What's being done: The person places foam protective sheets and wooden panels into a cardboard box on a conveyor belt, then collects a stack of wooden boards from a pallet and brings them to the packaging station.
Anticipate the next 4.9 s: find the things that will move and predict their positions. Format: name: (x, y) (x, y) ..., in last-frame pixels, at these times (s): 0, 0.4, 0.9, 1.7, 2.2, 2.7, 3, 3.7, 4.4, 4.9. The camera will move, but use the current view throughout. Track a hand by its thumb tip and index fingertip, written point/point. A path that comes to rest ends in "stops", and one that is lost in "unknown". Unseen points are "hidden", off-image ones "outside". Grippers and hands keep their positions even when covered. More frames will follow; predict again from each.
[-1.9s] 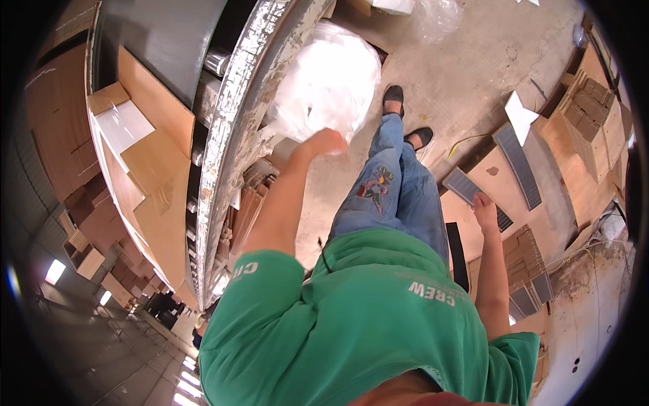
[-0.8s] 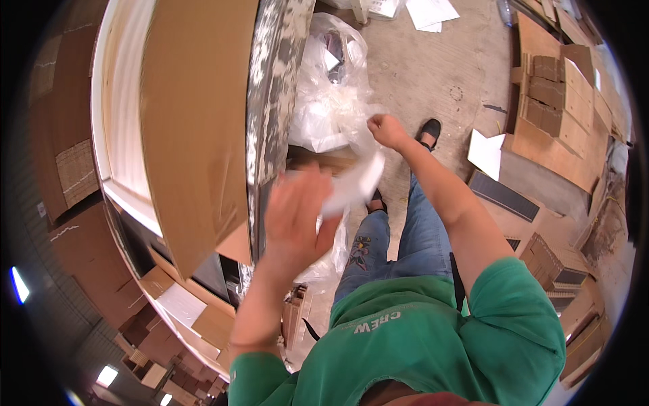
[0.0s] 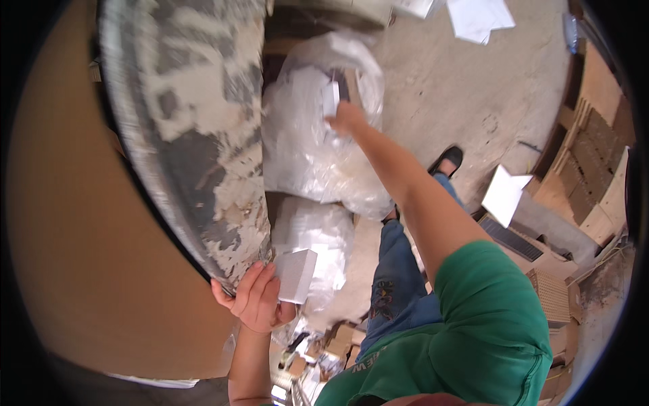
small white foam piece: (295, 275) (293, 262) hidden hidden hidden hidden hidden (493, 321) (416, 364) (343, 368)
small white foam piece: (331, 99) (515, 164) hidden hidden hidden hidden hidden outside outside outside
long white foam sheet: hidden hidden hidden hidden hidden hidden hidden (399, 165) (370, 359) (340, 361)
left hand: (283, 295)/(275, 284) (298, 277)/(286, 271) unknown
right hand: (329, 120)/(340, 118) (430, 150)/(433, 145) unknown

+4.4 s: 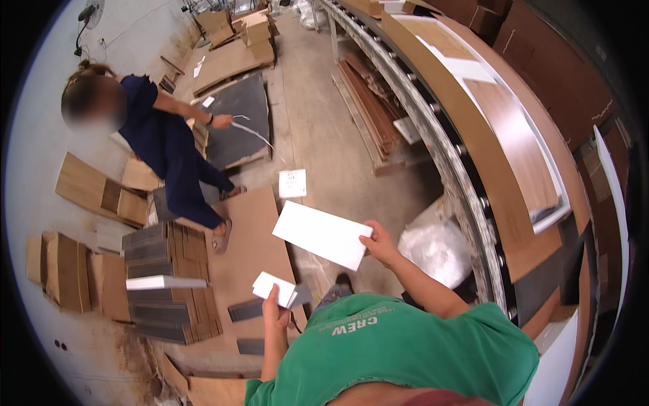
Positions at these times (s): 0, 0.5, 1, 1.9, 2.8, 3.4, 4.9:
small white foam piece: (277, 290) (299, 126) (269, 54) (254, 36) outside outside outside
small white foam piece: (273, 288) (300, 124) (270, 53) (252, 36) outside outside outside
long white foam sheet: (321, 234) (306, 106) (272, 34) outside outside outside outside
left hand: (276, 287)/(278, 284) (304, 121)/(302, 122) (274, 51)/(274, 53) (254, 34)/(254, 37) outside outside outside
right hand: (360, 237)/(361, 227) (347, 142)/(348, 142) (297, 55)/(295, 57) outside outside outside outside

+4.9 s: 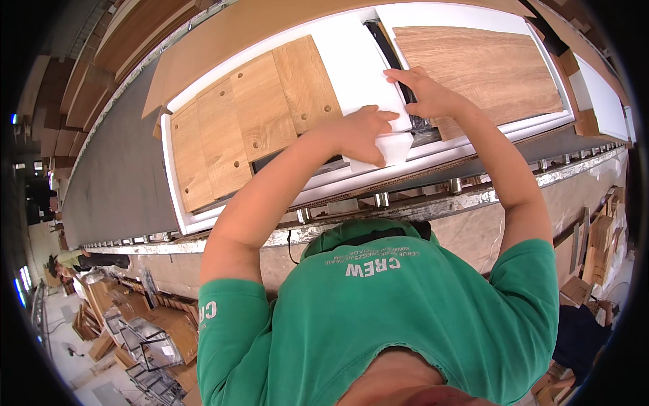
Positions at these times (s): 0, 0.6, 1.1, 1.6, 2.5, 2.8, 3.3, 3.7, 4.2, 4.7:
small white foam piece: (381, 152) (387, 150) (389, 149) (297, 105) (325, 154) (360, 135) (367, 135) (373, 129) (376, 124) (402, 132)
small white foam piece: (383, 150) (390, 147) (391, 147) (302, 98) (320, 157) (306, 163) (321, 151) (331, 150) (339, 138) (367, 131)
long white foam sheet: (359, 73) (372, 74) (376, 74) (374, 83) (361, 95) stops
left hand: (382, 163)/(385, 139) (388, 163)/(391, 132) (395, 166)/(400, 132) (314, 106)/(312, 100) (324, 151)/(322, 135) (299, 156)/(296, 147) (311, 149)/(305, 139) (329, 165)/(322, 142) (333, 157)/(326, 136) (364, 146)/(374, 118)
right hand: (413, 105)/(388, 73) (421, 110)/(397, 82) (425, 108)/(404, 85) (378, 91)/(369, 73) (347, 158)/(316, 126) (384, 149)/(363, 115) (396, 142)/(378, 116) (399, 138)/(389, 112) (399, 137)/(397, 112) (404, 149)/(410, 127)

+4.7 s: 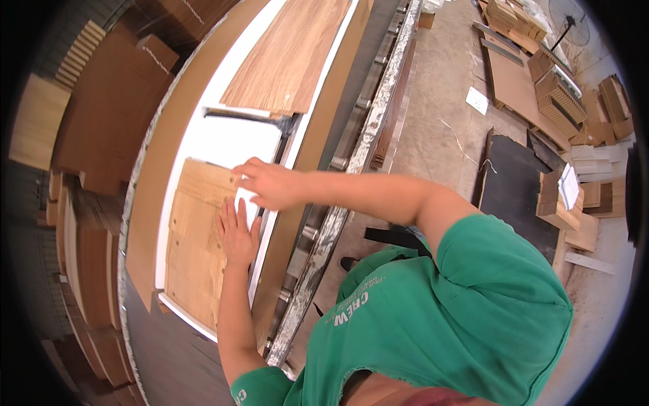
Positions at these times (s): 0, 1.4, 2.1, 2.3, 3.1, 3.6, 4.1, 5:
left hand: (256, 221)/(240, 201) (477, 16)/(478, 14) (420, 23)/(415, 25) (438, 14)/(431, 16) outside/(436, 1) outside outside outside
right hand: (260, 198)/(246, 185) (511, 134)/(510, 137) (506, 57)/(506, 60) (498, 45)/(498, 48) (495, 11)/(496, 14) (483, 0)/(484, 3) outside outside

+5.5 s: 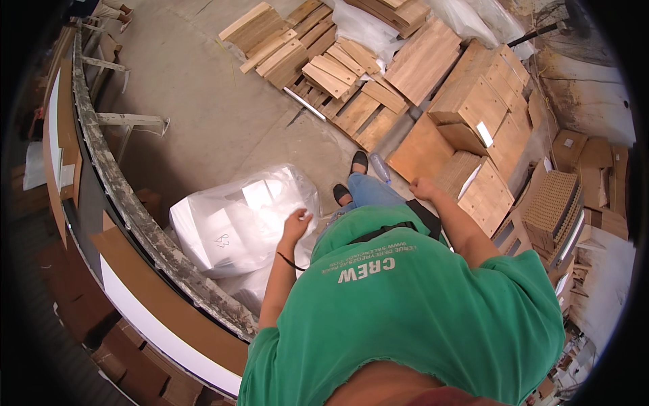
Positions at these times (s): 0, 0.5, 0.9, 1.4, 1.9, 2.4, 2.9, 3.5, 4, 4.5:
stack of wide wooden boards: (423, 61) (423, 61) (423, 61) (423, 61) (423, 61) (441, 63) (436, 71) (431, 71) (430, 68) (432, 63)
left hand: (312, 216)/(306, 211) (328, 199)/(325, 200) (331, 162)/(318, 166) (350, 165)/(340, 173) (371, 174)/(361, 168) (369, 170)/(360, 166) stops
right hand: (411, 188)/(413, 187) (404, 138)/(406, 140) (410, 137)/(412, 139) (421, 113)/(420, 118) (420, 107)/(422, 114) (454, 85)/(452, 89) (432, 87)/(435, 91) (430, 85)/(434, 90) (429, 80)/(428, 84) (431, 70)/(429, 73)

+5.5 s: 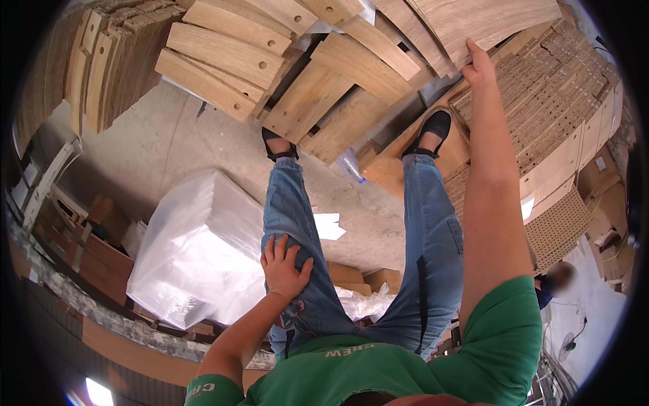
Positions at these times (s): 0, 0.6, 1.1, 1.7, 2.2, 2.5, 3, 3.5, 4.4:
stack of wide wooden boards: (482, 20) (472, 9) (506, 73) (335, 267) (479, 87) (423, 44) (413, 48) (455, 55) (402, 129)
left hand: (309, 262)/(298, 249) (305, 260)/(293, 248) (298, 232)/(292, 224) (275, 248)/(267, 225) (454, 44)/(435, 12) outside (411, 2)/outside (439, 20)/(412, 1) (328, 204)/(291, 146)
right hand: (466, 38)/(464, 41) (461, 28)/(454, 25) (528, 166)/(524, 153) (369, 352)/(379, 321) (509, 191)/(506, 176) (468, 66)/(466, 66) (465, 47)/(451, 47) (492, 61)/(476, 61) (417, 218)/(400, 214)

